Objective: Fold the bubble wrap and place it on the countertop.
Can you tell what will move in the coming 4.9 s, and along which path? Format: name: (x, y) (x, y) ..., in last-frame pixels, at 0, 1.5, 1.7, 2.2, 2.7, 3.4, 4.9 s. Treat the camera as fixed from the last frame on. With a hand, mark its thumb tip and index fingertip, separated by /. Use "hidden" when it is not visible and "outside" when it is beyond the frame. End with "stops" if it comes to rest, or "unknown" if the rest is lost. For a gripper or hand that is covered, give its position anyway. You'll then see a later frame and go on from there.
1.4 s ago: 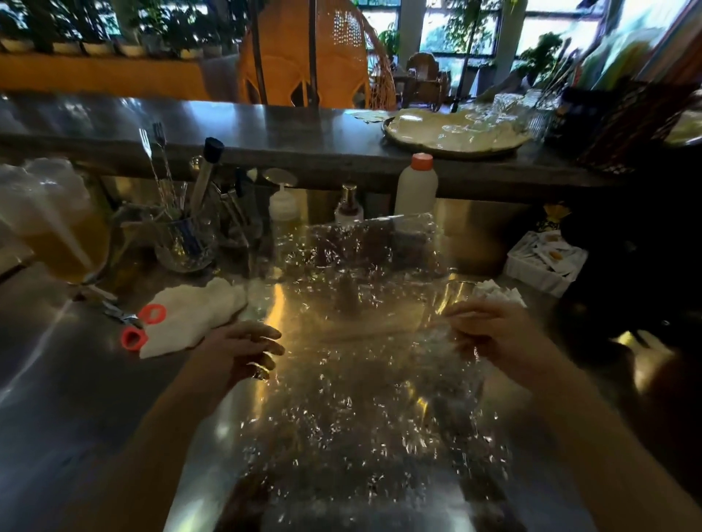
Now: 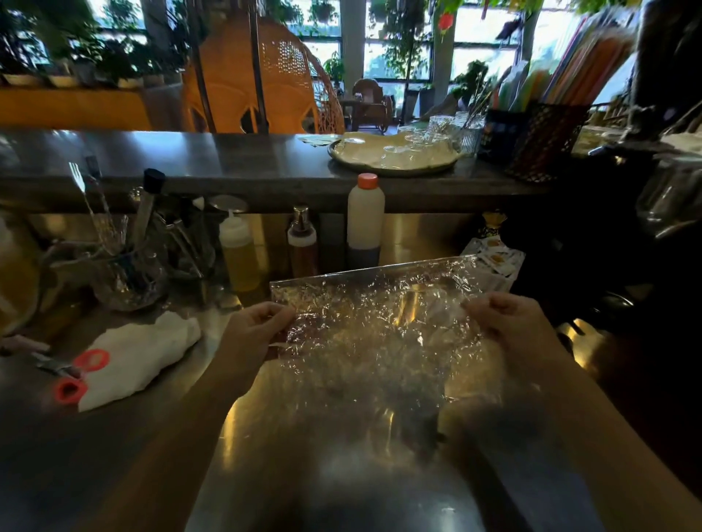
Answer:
clear plastic bubble wrap sheet: (378, 335) (343, 320) (348, 320) (368, 309) (383, 308) (384, 355) (343, 374)
left hand: (294, 310)/(299, 315) (321, 263)/(326, 273) (289, 245)/(294, 253) (337, 303)/(340, 300) (331, 281)/(339, 278) (321, 288)/(343, 284) (324, 368)/(326, 361)
right hand: (464, 304)/(462, 310) (397, 318)/(391, 313) (412, 310)/(408, 305) (427, 301)/(425, 295) (446, 313)/(440, 312) (462, 319)/(454, 311) (390, 346)/(393, 292)

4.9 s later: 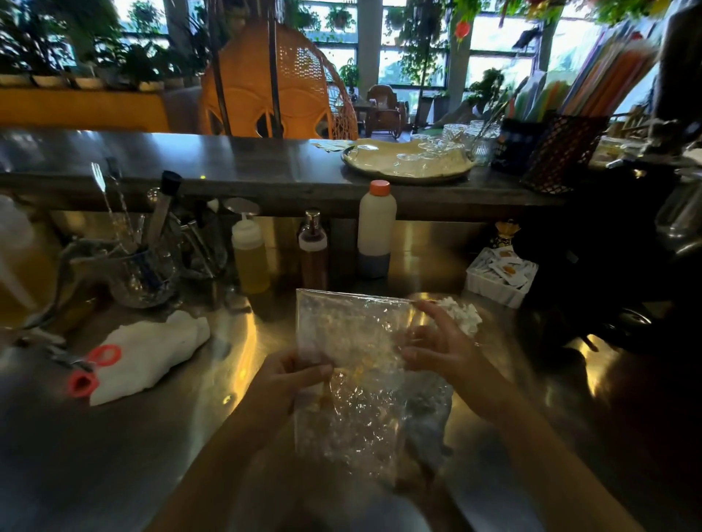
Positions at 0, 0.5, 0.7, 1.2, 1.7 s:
clear plastic bubble wrap sheet: (351, 382) (283, 390) (268, 381) (281, 367) (282, 371)
left hand: (332, 374)/(335, 367) (268, 378)/(261, 370) (240, 373)/(228, 360) (247, 373)/(248, 362) (256, 373)/(253, 373)
right hand: (400, 356)/(404, 300) (312, 378)/(322, 360) (291, 369)/(306, 348) (302, 361)/(310, 335) (307, 358)/(312, 363)

